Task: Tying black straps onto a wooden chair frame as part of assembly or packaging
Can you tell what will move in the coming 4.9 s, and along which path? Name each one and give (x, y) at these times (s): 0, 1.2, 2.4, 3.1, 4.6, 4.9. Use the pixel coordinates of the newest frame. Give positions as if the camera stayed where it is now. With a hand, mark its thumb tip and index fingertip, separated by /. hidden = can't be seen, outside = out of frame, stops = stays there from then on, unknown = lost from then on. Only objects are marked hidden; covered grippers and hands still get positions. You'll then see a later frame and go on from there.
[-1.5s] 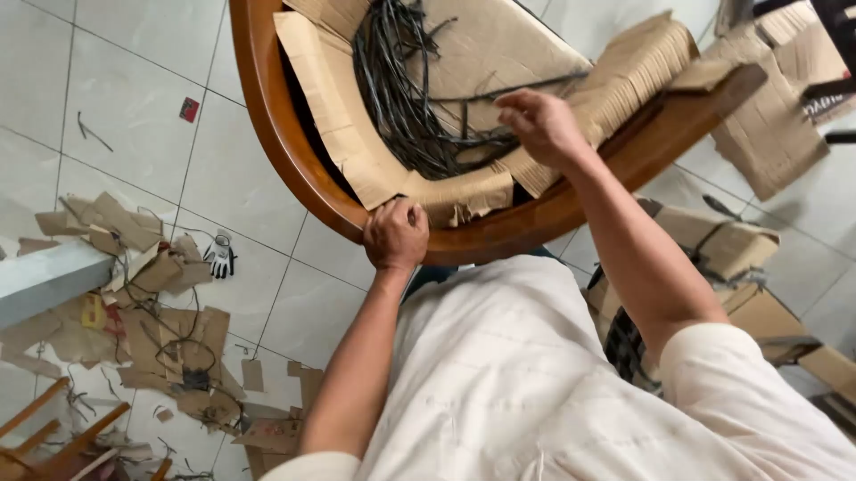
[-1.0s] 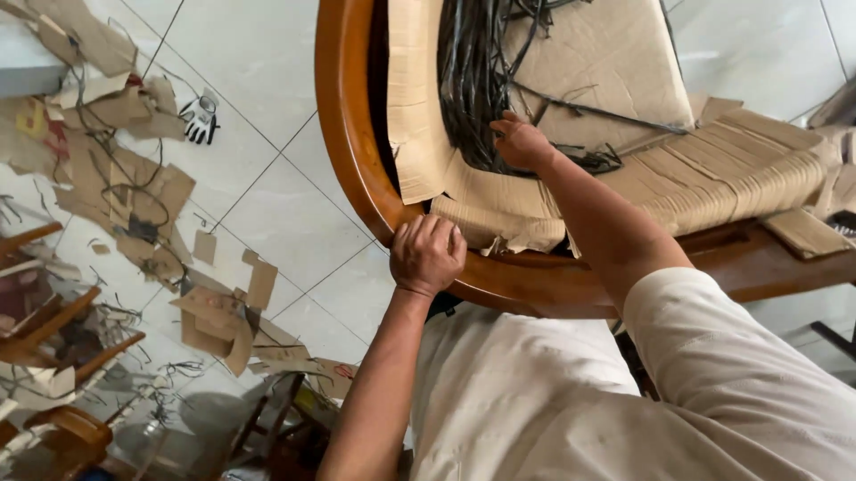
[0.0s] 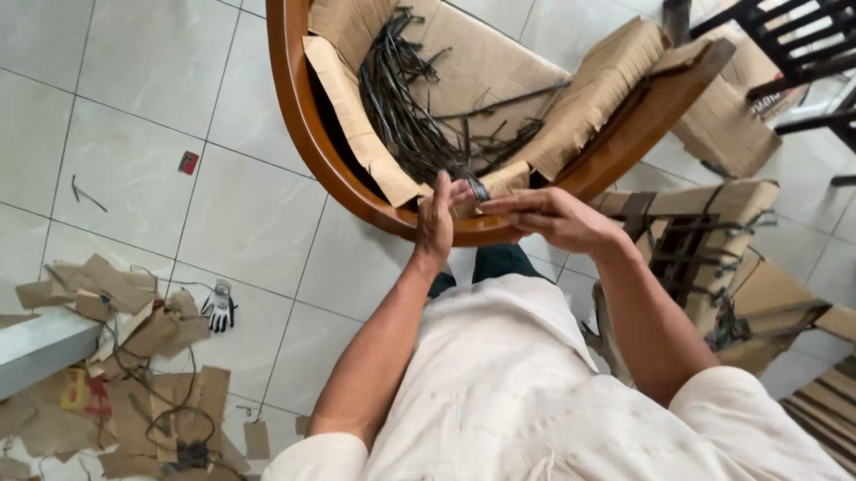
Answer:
black plastic strap: (477, 190) (690, 429) (677, 446) (682, 448) (532, 309) (605, 278)
left hand: (445, 176)/(466, 183) (676, 422)/(650, 425) (653, 400)/(645, 403) (658, 385)/(656, 387) (404, 254)/(410, 249) (393, 226)/(391, 214)
right hand: (507, 215)/(479, 205) (748, 437)/(718, 430) outside outside (633, 344)/(626, 362) (655, 303)/(639, 314)

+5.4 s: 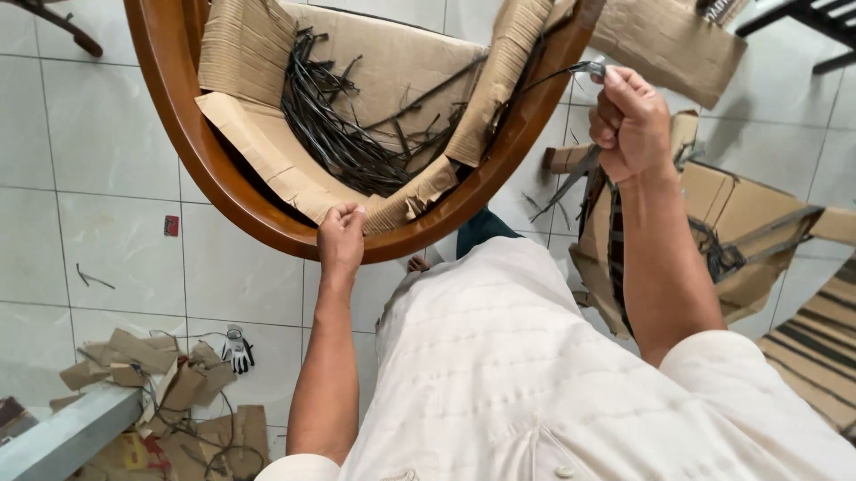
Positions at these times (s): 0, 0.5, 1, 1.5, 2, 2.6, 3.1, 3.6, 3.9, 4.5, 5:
black plastic strap: (593, 69) outside outside outside (654, 14) outside (591, 52) stops
long curved creased cardboard sheet: (368, 207) (395, 196) (398, 200) (396, 224) (411, 232) (415, 210) (410, 199) (410, 216) (421, 211) (424, 197) (428, 209)
left hand: (361, 210)/(361, 208) (388, 198)/(361, 197) (358, 204)/(347, 198) (339, 257)/(338, 244) (375, 264)/(368, 254) (551, 146)/(516, 113) (539, 107)/(517, 111) (462, 131)/(460, 150) (439, 124)/(436, 135) (437, 91)/(442, 113) (426, 115)/(428, 162)
right hand: (610, 74)/(599, 80) outside outside outside (632, 36)/(639, 22) (610, 24)/(623, 8) (538, 65)/(561, 79) (543, 66)/(560, 64) (540, 60)/(561, 58) (538, 57)/(558, 58) (545, 67)/(559, 66)

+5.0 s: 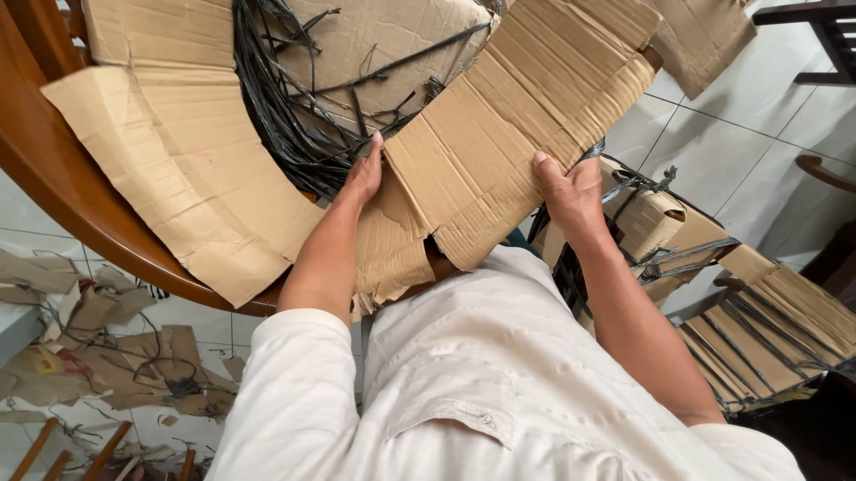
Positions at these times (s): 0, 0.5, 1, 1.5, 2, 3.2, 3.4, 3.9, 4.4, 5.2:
black plastic strap: (594, 150) (597, 156) (599, 153) (593, 148) (597, 146) (554, 156) (527, 144) (503, 116) (475, 85) (404, 146)
long curved creased cardboard sheet: (372, 238) (358, 254) (365, 250) (383, 238) (374, 235) (381, 218) (355, 210) (360, 189) (377, 194) (341, 242)
left hand: (382, 132)/(378, 169) (365, 160)/(351, 187) (374, 178)/(353, 197) (396, 132)/(393, 138) (488, 132)/(466, 126) (495, 97)/(474, 119) (463, 101)/(459, 115) (470, 103)/(473, 106) (480, 79)/(478, 86) (402, 139)/(413, 142)
right hand: (537, 150)/(553, 142) (536, 151)/(555, 143) (539, 152)/(560, 141) (535, 145)/(557, 134) (535, 141)/(559, 125) (556, 178)/(541, 173) (521, 159)/(513, 153) (484, 150)/(474, 149) (502, 163)/(492, 164) (494, 214)/(487, 207)

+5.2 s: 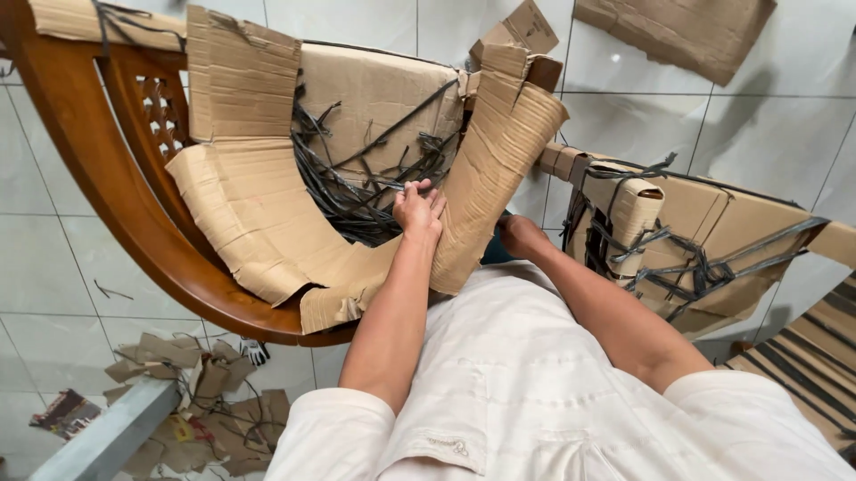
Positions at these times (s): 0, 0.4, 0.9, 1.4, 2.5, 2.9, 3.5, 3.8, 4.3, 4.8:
black plastic strap: (408, 188) (422, 200) (446, 222) (451, 240) (480, 243) (478, 236) (482, 242) (486, 239) (471, 233) (473, 232)
long curved creased cardboard sheet: (354, 271) (328, 304) stops
left hand: (406, 184)/(416, 184) (414, 195)/(430, 201) (451, 231)/(458, 240) (477, 255)/(484, 261) (479, 231)/(464, 243) (474, 221)/(463, 234) (478, 236)/(463, 245) (474, 236)/(463, 241) (478, 233)/(468, 240) (475, 221)/(468, 226)
right hand: (499, 231)/(496, 227) (500, 244)/(498, 244) (512, 272)/(513, 277) (477, 251)/(481, 262) (516, 246)/(511, 254) (507, 245)/(508, 253) (540, 249)/(533, 258) (544, 247)/(536, 253) (475, 249)/(482, 214) (478, 240)/(483, 234)

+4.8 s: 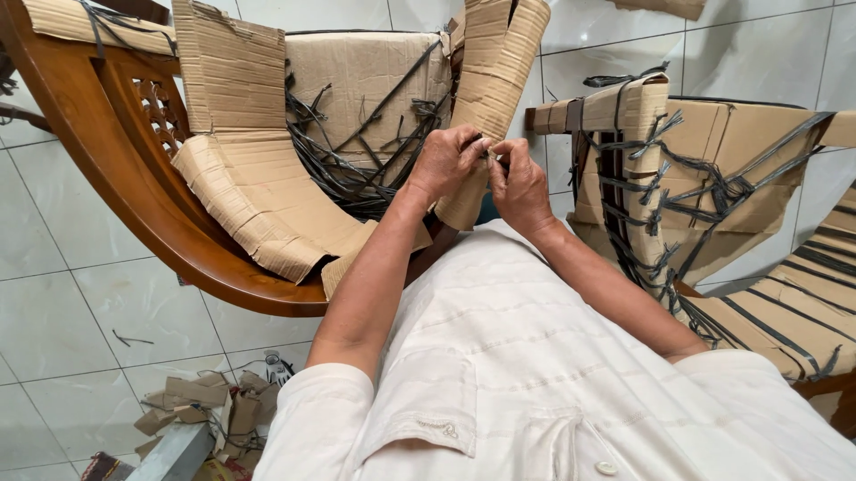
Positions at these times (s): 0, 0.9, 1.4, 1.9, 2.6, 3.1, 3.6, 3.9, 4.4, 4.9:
black plastic strap: (487, 154) (475, 161) (471, 155) (473, 162) (480, 158) (491, 163) (504, 167) (501, 166) (496, 154) (491, 148)
left hand: (486, 142)/(480, 151) (457, 134)/(456, 125) (476, 170)/(476, 174) (443, 148)/(448, 165) (484, 171)/(482, 182) (480, 159)/(478, 168) (483, 140)/(493, 155) (485, 142)/(492, 153) (499, 160)/(504, 156) (498, 152)/(502, 155)
right hand: (493, 161)/(498, 152) (487, 161)/(484, 169) (485, 158)/(488, 166) (483, 157)/(485, 167) (489, 153)/(489, 160) (512, 158)/(516, 171) (549, 176)/(547, 193) (551, 185)/(547, 189) (520, 143)/(511, 136) (500, 149)/(494, 150)

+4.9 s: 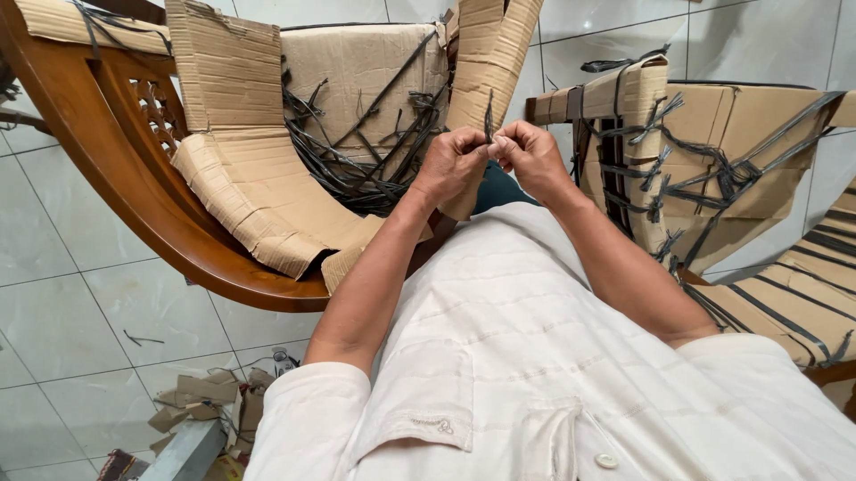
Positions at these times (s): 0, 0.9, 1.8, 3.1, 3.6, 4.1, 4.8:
left hand: (495, 140)/(499, 143) (486, 141)/(477, 109) (483, 143)/(478, 108) (485, 149)/(479, 144) (469, 154)/(470, 152) (370, 214)/(363, 212) (363, 333)/(350, 324)
right hand: (497, 137)/(492, 139) (494, 131)/(496, 134) (490, 138)/(485, 134) (490, 142)/(489, 144) (501, 134)/(502, 140) (549, 192)/(543, 190) (424, 243)/(408, 213)

